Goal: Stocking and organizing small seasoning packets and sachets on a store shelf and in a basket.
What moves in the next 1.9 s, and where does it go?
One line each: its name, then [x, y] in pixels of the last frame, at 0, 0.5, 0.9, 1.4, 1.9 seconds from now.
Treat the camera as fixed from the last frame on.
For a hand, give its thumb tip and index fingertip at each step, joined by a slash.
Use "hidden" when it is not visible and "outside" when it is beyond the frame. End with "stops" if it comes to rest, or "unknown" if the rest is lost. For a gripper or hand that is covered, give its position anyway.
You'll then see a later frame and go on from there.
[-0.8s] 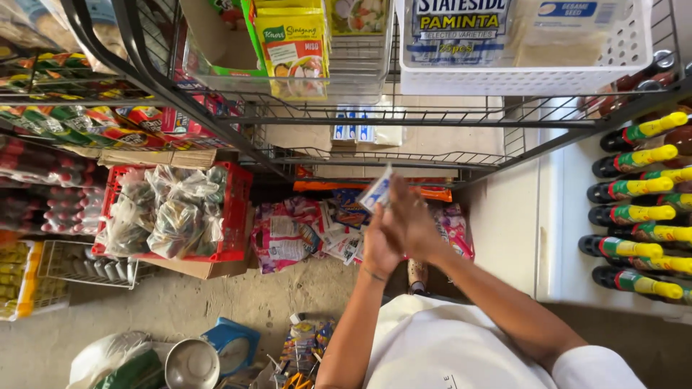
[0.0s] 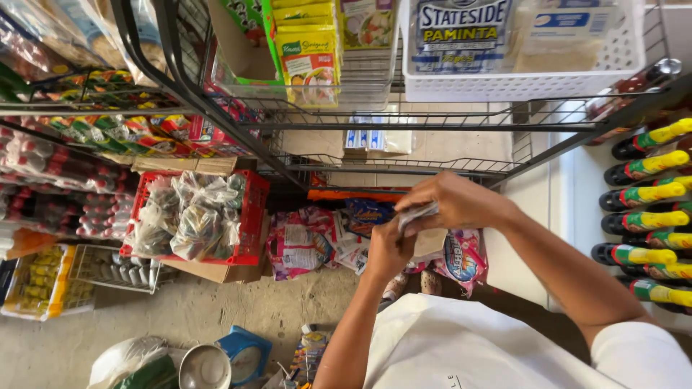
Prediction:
clear sesame seed packets with blue and white label: [425, 231] [576, 53] [585, 46] [554, 23] [561, 25]
left hand: [414, 228]/[414, 219] [520, 73]/[508, 70] [562, 50]/[559, 44] [617, 90]/[603, 62] [621, 97]/[575, 53]
right hand: [410, 232]/[398, 208] [613, 22]/[619, 9] [602, 12]/outside [563, 30]/[549, 20] [576, 28]/outside

